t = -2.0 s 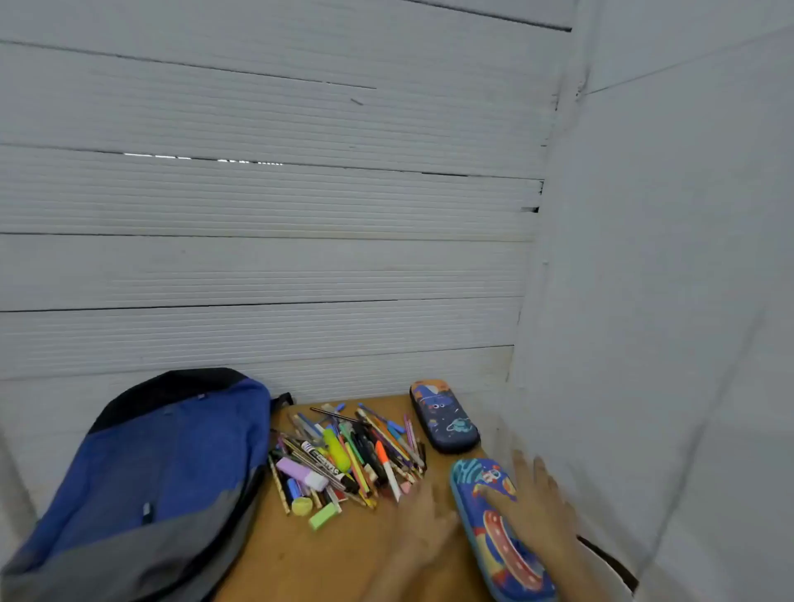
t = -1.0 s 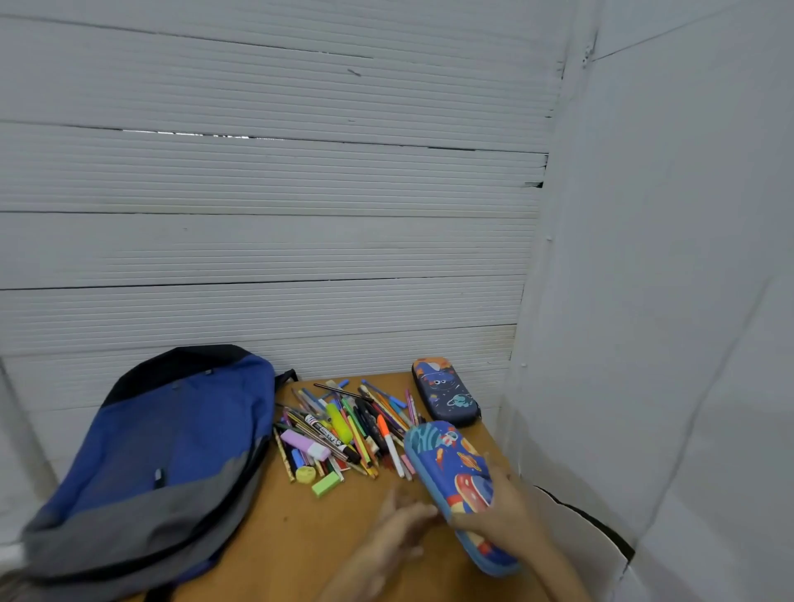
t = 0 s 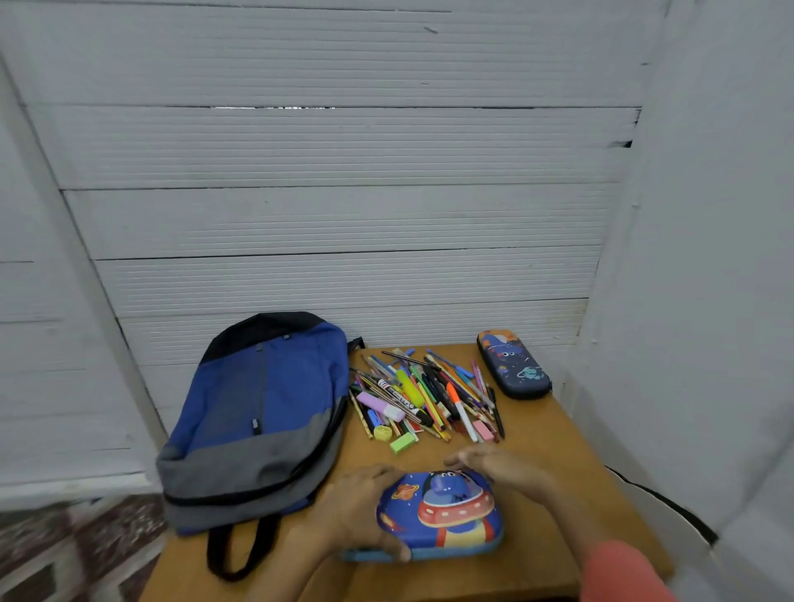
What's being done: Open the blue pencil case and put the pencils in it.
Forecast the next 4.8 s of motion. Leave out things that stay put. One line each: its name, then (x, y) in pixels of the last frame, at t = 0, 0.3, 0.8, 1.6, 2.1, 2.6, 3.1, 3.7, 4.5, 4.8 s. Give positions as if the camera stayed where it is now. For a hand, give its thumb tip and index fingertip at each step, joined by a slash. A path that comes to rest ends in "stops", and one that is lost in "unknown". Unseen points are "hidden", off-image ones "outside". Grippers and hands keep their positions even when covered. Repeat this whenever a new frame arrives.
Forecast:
left hand: (416, 549)/(409, 467) (416, 546)/(411, 468) (413, 549)/(405, 466) (415, 545)/(406, 467) (415, 543)/(407, 467) (411, 540)/(406, 463) (376, 571)/(338, 500) (330, 565)/(327, 560) (380, 471)/(381, 446) (400, 512)/(405, 456)
right hand: (458, 458)/(449, 463) (497, 473)/(466, 471) (497, 469)/(469, 476) (492, 474)/(487, 473) (475, 578)/(475, 578) (358, 583)/(366, 569) (410, 564)/(401, 466) (408, 558)/(402, 467) (408, 560)/(401, 469) (415, 500)/(412, 443)

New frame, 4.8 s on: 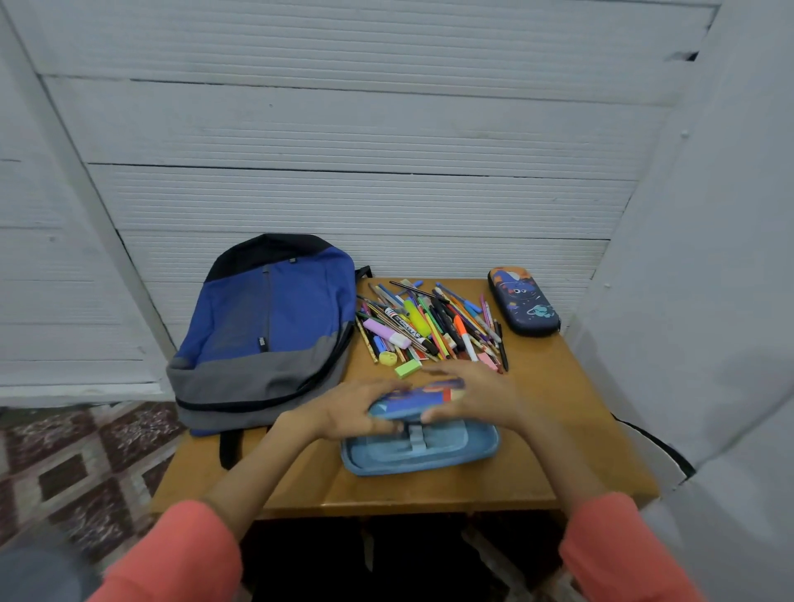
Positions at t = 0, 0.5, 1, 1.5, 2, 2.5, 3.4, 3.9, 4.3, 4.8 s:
blue pencil case with spaceship print: (419, 429) (408, 458) (425, 453) (420, 453) stops
orange pencil: hidden hidden hidden hidden hidden (448, 332) (371, 427) (362, 453) (360, 458) hidden
left hand: (404, 429)/(411, 379) (362, 449)/(371, 425) (366, 434)/(354, 433) (354, 435)/(345, 431) (357, 427)/(351, 432) stops
right hand: (420, 418)/(419, 367) (480, 428)/(485, 406) (478, 404)/(477, 388) (451, 354)/(460, 372) (460, 346)/(462, 349) (456, 343)/(459, 350) (380, 378)/(384, 383) (368, 415)/(365, 400) (368, 415)/(367, 402) (454, 366)/(459, 367)

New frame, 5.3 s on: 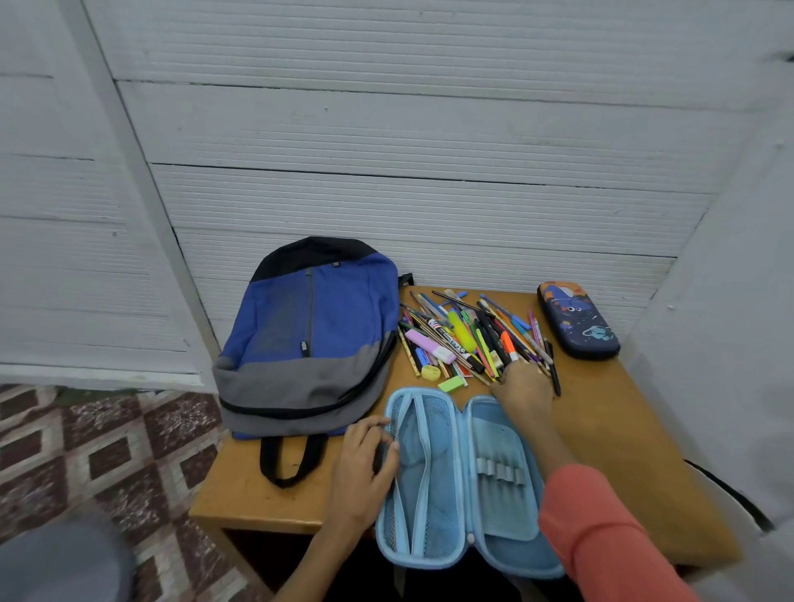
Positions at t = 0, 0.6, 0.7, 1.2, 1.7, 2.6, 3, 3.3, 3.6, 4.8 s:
yellow pencil: (485, 353) (488, 341) (494, 340) (421, 402) (405, 467) stops
yellow and black striped pencil: hidden hidden hidden hidden hidden hidden hidden hidden (458, 354) (453, 371)
right hand: (495, 384)/(507, 391) (506, 325)/(506, 328) (508, 309)/(508, 311) (441, 340)/(440, 346) (407, 412)/(411, 416) (443, 386)/(439, 390) (501, 380)/(492, 377) (481, 369)/(475, 357) (487, 374)/(481, 365) (466, 336)/(471, 326)

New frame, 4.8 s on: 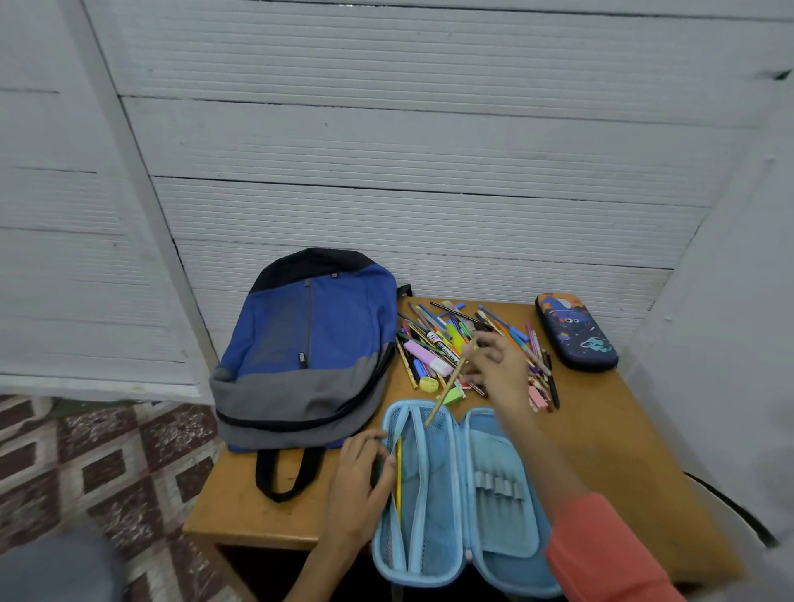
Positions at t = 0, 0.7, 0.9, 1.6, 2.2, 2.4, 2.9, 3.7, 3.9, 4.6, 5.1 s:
yellow and black striped pencil: (450, 384) (405, 499) stops
black pencil: hidden hidden hidden (473, 357) (478, 353) (484, 351) (434, 404) (399, 473) (398, 480) (401, 487) hidden
right hand: (464, 348)/(469, 338) (408, 439)/(407, 442) (424, 415)/(422, 416) (504, 394)/(495, 388) (500, 367)/(504, 366) (506, 348)/(504, 344) (457, 341)/(451, 336) (410, 450)/(406, 431) (400, 458)/(405, 444) (400, 459)/(400, 455) (497, 380)/(499, 388)

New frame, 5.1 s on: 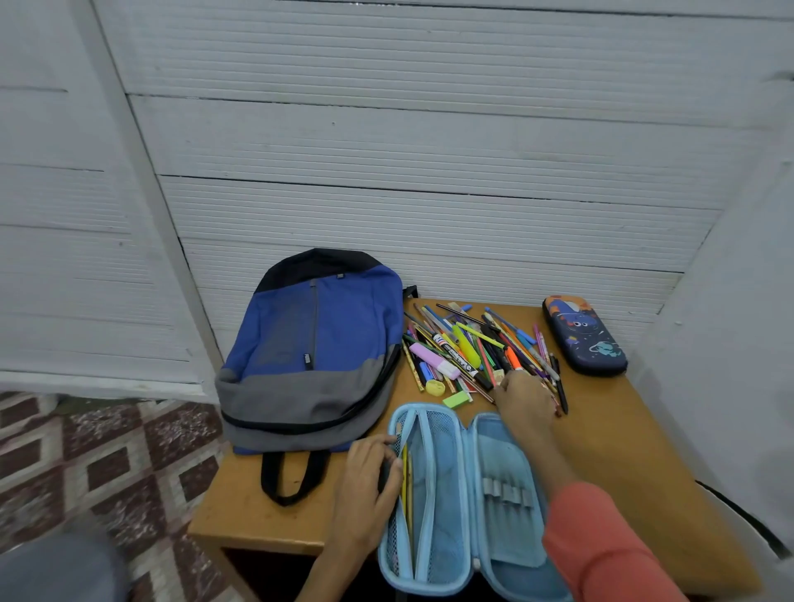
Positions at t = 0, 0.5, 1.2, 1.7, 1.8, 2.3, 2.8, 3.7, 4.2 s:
pinkish-red pencil: (490, 369) (487, 364) (460, 385) (409, 484) stops
left hand: (400, 459)/(399, 470) (399, 459)/(398, 470) (399, 459)/(398, 471) (398, 459)/(397, 431) (399, 458)/(396, 434) (400, 459)/(393, 428) (400, 457)/(401, 437) (398, 456)/(395, 425) (402, 456)/(393, 423)
right hand: (505, 384)/(506, 392) (502, 381)/(509, 391) (476, 337)/(481, 326) (412, 440)/(415, 434) (412, 442)/(412, 436) (407, 458)/(409, 443) (451, 392)/(446, 395) (453, 372)/(466, 376) (462, 317)/(463, 312)

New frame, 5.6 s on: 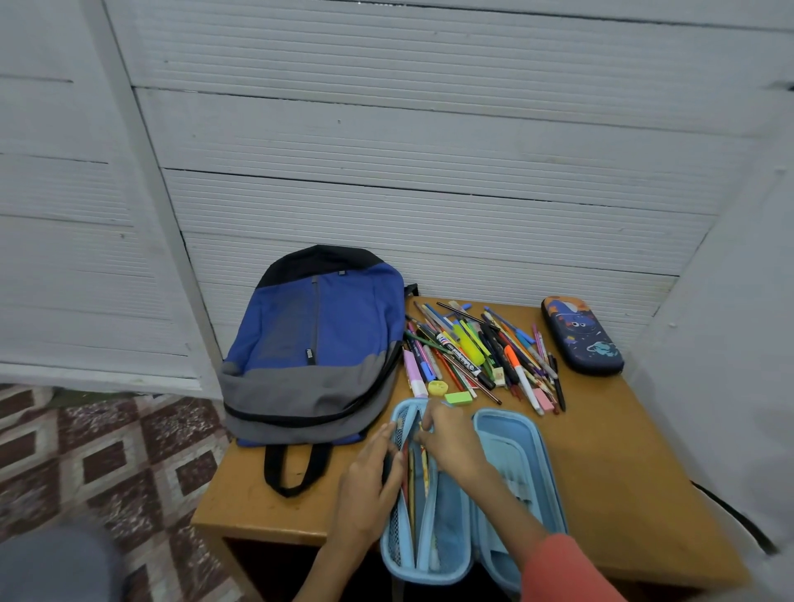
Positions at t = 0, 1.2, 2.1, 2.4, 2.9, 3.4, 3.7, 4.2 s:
patterned yellow pencil with white eraser cap: hidden hidden (407, 367) (414, 362) (438, 353) (428, 423) (422, 453) (423, 478)
right hand: (420, 432)/(426, 427) (414, 379)/(407, 373) (414, 381)/(415, 378) (422, 382)/(433, 388) (462, 313)/(460, 310) (440, 345)/(431, 345) (426, 372)/(419, 376) (421, 410)/(415, 399)

